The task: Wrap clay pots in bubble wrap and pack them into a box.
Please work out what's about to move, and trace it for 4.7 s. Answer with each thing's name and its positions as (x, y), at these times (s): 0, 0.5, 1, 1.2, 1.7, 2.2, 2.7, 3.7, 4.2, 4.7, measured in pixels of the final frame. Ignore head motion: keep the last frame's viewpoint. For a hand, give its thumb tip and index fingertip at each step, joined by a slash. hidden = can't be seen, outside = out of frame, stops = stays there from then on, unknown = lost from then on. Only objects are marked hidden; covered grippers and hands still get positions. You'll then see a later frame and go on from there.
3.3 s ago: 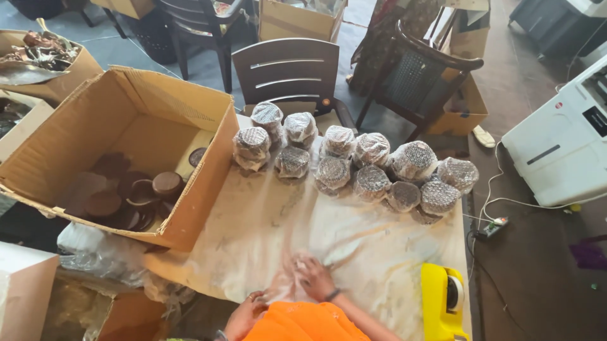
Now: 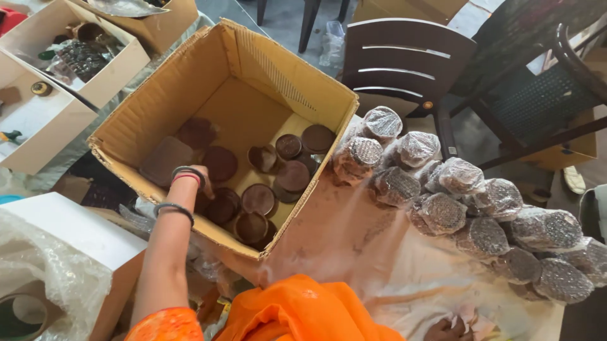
small brown clay pot: (251, 227) (251, 227) (254, 228) (264, 204) (339, 222) (406, 291) (416, 292) (401, 284) (398, 286) (392, 275)
pale pink wiping cloth: hidden hidden hidden (457, 318) (404, 340) (444, 295) (412, 317) (403, 309) (403, 306) (413, 302)
left hand: (212, 196)/(202, 182) (251, 205)/(242, 198) (250, 216)/(246, 214) (252, 198)/(247, 196) (332, 210)/(334, 198) (417, 282)/(406, 276) (413, 279)/(421, 274) (406, 267)/(406, 270) (405, 267)/(410, 263) (393, 254)/(406, 261)

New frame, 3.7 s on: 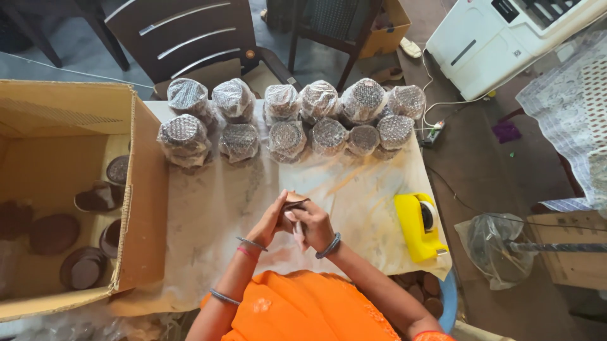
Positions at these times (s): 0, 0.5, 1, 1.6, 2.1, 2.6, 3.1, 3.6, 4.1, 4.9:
pale pink wiping cloth: (298, 227) (298, 224) (302, 216) (298, 206) (282, 234) (293, 216) (297, 214) (294, 221) (301, 187) (296, 200)
left hand: (285, 193)/(296, 193) (283, 193)/(294, 186) (271, 189)/(289, 187) (286, 198)/(290, 185) (274, 194)/(289, 185) (285, 192)/(298, 187) (280, 188)/(295, 183) (280, 193)/(295, 189) (290, 193)/(297, 182) (278, 191)/(295, 195)
right hand: (295, 213)/(291, 206) (299, 212)/(295, 206) (313, 209)/(310, 198) (286, 227)/(289, 213) (289, 218)/(285, 207) (290, 223)/(291, 205) (296, 218)/(294, 207) (294, 221)/(294, 214) (300, 211)/(299, 199) (291, 216)/(292, 207)

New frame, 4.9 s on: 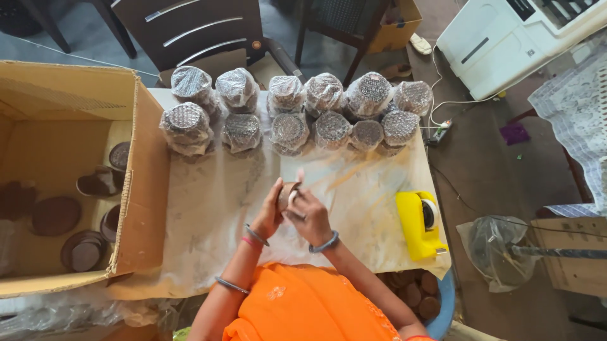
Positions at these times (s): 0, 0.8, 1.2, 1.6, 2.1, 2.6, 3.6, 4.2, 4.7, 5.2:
small brown clay pot: (288, 196) (291, 199) (301, 210) (303, 200) (297, 198) (298, 198) (300, 189) (288, 192) (298, 203) (304, 209)
pale pink wiping cloth: (296, 192) (325, 194) (305, 188) (319, 198) (295, 215) (305, 206) (300, 194) (299, 200) (315, 191) (313, 196)
left hand: (279, 183)/(296, 188) (277, 180)/(294, 188) (298, 196)/(306, 199) (292, 199)/(298, 188) (280, 190)/(290, 178) (288, 192)/(293, 180) (285, 186)/(293, 175) (272, 180)/(294, 182) (291, 191)/(303, 196) (304, 202)/(309, 202)
right hand: (290, 208)/(291, 199) (318, 201)/(320, 188) (304, 202)/(304, 190) (307, 203)/(310, 197) (288, 218)/(292, 209) (298, 204)/(294, 195) (291, 205)/(294, 192) (304, 208)/(308, 199) (309, 198)/(310, 184) (311, 200)/(312, 190)

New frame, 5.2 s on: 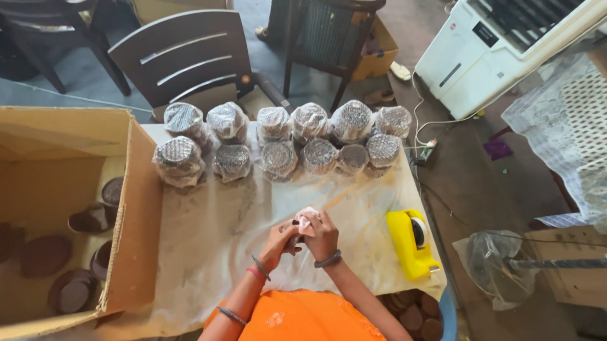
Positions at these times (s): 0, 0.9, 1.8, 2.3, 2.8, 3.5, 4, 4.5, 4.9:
small brown clay pot: (298, 233) (306, 223) (288, 214) (285, 217) (287, 224) (287, 234) (287, 241) (283, 236) (286, 234)
pale pink wiping cloth: (305, 220) (320, 213) (294, 225) (291, 209) (312, 225) (279, 230) (293, 226) (282, 231) (282, 216)
left hand: (297, 226)/(303, 226) (291, 214)/(291, 221) (290, 225)/(294, 219) (290, 230)/(291, 227) (284, 243)/(291, 236) (287, 252)/(292, 244) (286, 255)/(290, 243) (292, 244)/(289, 240) (288, 248)/(290, 241)
right hand: (303, 224)/(304, 214) (318, 214)/(320, 206) (292, 233)/(294, 217) (291, 208)/(292, 198) (311, 230)/(313, 225) (281, 236)/(280, 223) (292, 222)/(292, 226) (288, 239)/(287, 226) (284, 215)/(283, 208)

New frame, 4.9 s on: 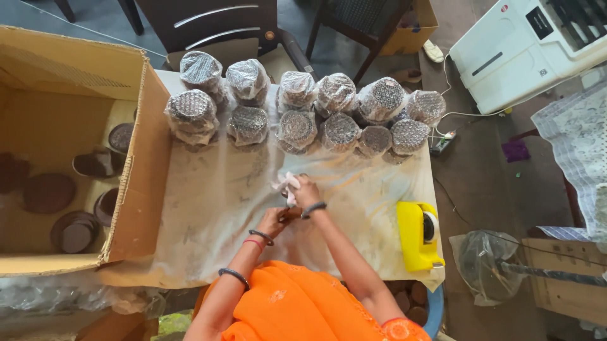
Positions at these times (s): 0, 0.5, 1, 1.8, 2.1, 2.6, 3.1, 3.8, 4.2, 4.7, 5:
pale pink wiping cloth: (288, 187) (291, 201) (292, 185) (305, 202) (291, 201) (294, 182) (302, 192) (291, 180) (284, 197) (308, 203) (288, 199)
right hand: (291, 187)/(291, 179) (294, 211)/(295, 197) (291, 183)/(290, 184) (305, 200)/(302, 202) (296, 204)/(298, 194) (292, 184)/(292, 182) (306, 188)/(308, 187) (293, 181)/(294, 184) (285, 202)/(284, 189) (306, 200)/(304, 205) (288, 209)/(288, 193)

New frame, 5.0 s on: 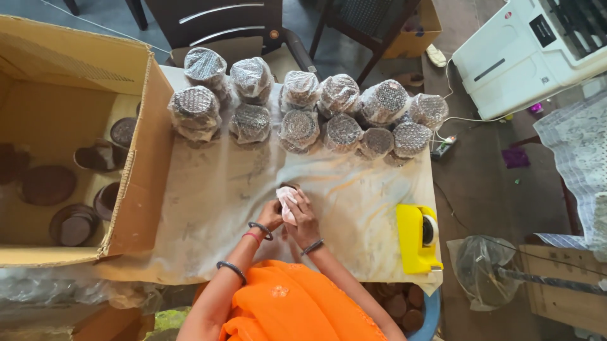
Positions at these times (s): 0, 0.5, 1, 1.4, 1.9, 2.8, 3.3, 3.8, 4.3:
pale pink wiping cloth: (287, 203) (281, 187) (315, 200) (290, 196) (282, 205) (292, 201) (316, 202) (320, 191) (283, 198)
left hand: (292, 214)/(293, 206) (288, 219)/(288, 214) (294, 216)/(287, 215) (285, 216)/(291, 213) (287, 219)/(288, 214) (290, 223)/(295, 216) (289, 216)/(296, 204) (270, 187)/(293, 189) (275, 186)/(294, 192)
right hand: (287, 213)/(287, 196) (282, 187)/(285, 184) (328, 186)/(327, 190) (291, 187)/(295, 184) (285, 207)/(283, 190) (291, 193)/(292, 183) (314, 198)/(311, 186) (328, 182)/(323, 184) (291, 213)/(287, 200)

